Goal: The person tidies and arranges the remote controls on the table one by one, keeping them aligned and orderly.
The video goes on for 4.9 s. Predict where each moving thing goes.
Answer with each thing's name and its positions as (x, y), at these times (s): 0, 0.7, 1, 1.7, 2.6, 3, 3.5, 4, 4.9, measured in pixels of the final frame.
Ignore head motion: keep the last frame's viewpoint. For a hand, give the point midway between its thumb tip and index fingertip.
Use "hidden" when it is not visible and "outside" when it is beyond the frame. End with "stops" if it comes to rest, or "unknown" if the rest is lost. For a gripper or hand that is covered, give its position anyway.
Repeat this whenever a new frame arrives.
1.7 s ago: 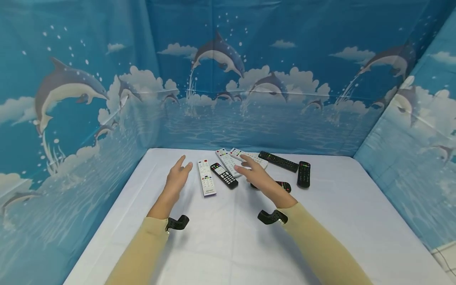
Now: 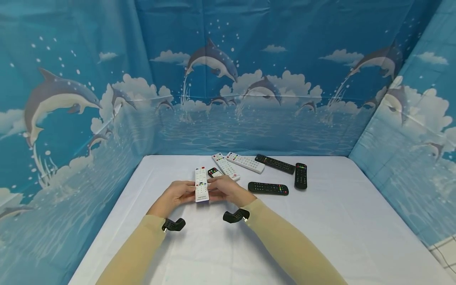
white remote with red power button: (202, 184) (189, 185) (179, 191) (166, 209) (166, 216) stops
left hand: (203, 186) (191, 185) (181, 188) (167, 200) (166, 204) (167, 204) (166, 203) (165, 194) (208, 171)
right hand: (214, 184) (205, 182) (196, 187) (184, 204) (180, 213) (180, 213) (179, 213) (186, 200) (226, 174)

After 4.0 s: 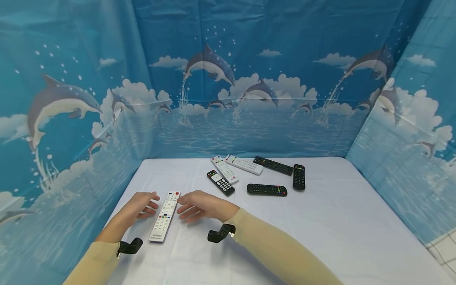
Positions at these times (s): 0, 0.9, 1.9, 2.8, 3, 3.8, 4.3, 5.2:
black remote with white buttons: (221, 183) (221, 183) (221, 182) (221, 182) (221, 182) (216, 181) (209, 186) (190, 205)
left hand: (165, 197) (207, 173) (222, 179) (226, 185) (225, 186) (219, 186) (211, 190) (191, 205)
right hand: (186, 202) (225, 176) (239, 180) (235, 184) (234, 184) (229, 185) (221, 186) (203, 205)

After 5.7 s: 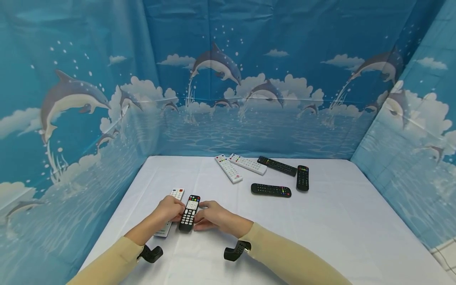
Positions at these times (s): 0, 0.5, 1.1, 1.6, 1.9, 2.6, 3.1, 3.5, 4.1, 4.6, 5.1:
left hand: (191, 209) (190, 209) (190, 209) (192, 200) (208, 192) (250, 176) (267, 177) (270, 183) (270, 192) (269, 192) (265, 193)
right hand: (205, 212) (204, 212) (205, 212) (210, 207) (223, 201) (268, 197) (284, 197) (286, 194) (284, 195) (282, 196) (277, 194)

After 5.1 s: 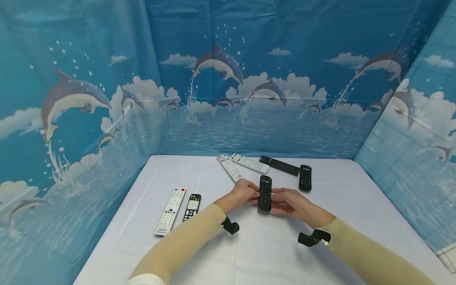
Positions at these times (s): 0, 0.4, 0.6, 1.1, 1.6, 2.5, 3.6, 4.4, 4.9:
rounded black remote: (265, 194) (255, 193) (251, 192) (235, 193) (220, 198) (212, 215) stops
left hand: (267, 193) (257, 190) (253, 190) (237, 189) (220, 194) (213, 207) (210, 196) (216, 155) (221, 152)
right hand: (279, 194) (270, 192) (265, 190) (251, 188) (236, 193) (226, 210) (230, 207) (236, 159) (243, 152)

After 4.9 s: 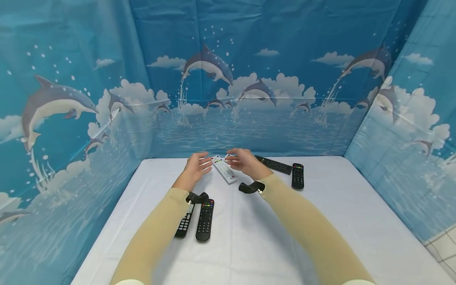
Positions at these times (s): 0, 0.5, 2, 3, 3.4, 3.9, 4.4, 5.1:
white remote with red logo: (224, 169) (225, 170) (224, 177) (227, 174) (229, 181) (228, 195) (229, 209) (226, 216)
left hand: (213, 153) (219, 163) (223, 175) (228, 174) (230, 181) (229, 194) (228, 205) (227, 208)
right hand: (235, 152) (234, 161) (237, 174) (240, 173) (242, 178) (242, 189) (242, 204) (242, 210)

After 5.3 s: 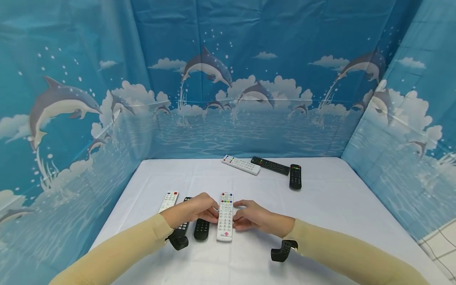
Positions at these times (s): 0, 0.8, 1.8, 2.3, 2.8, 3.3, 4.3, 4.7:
left hand: (226, 208) (225, 207) (235, 164) (231, 155) (233, 158) (235, 160) (240, 167) (241, 162)
right hand: (241, 212) (242, 210) (251, 162) (261, 152) (262, 156) (257, 161) (250, 164) (250, 161)

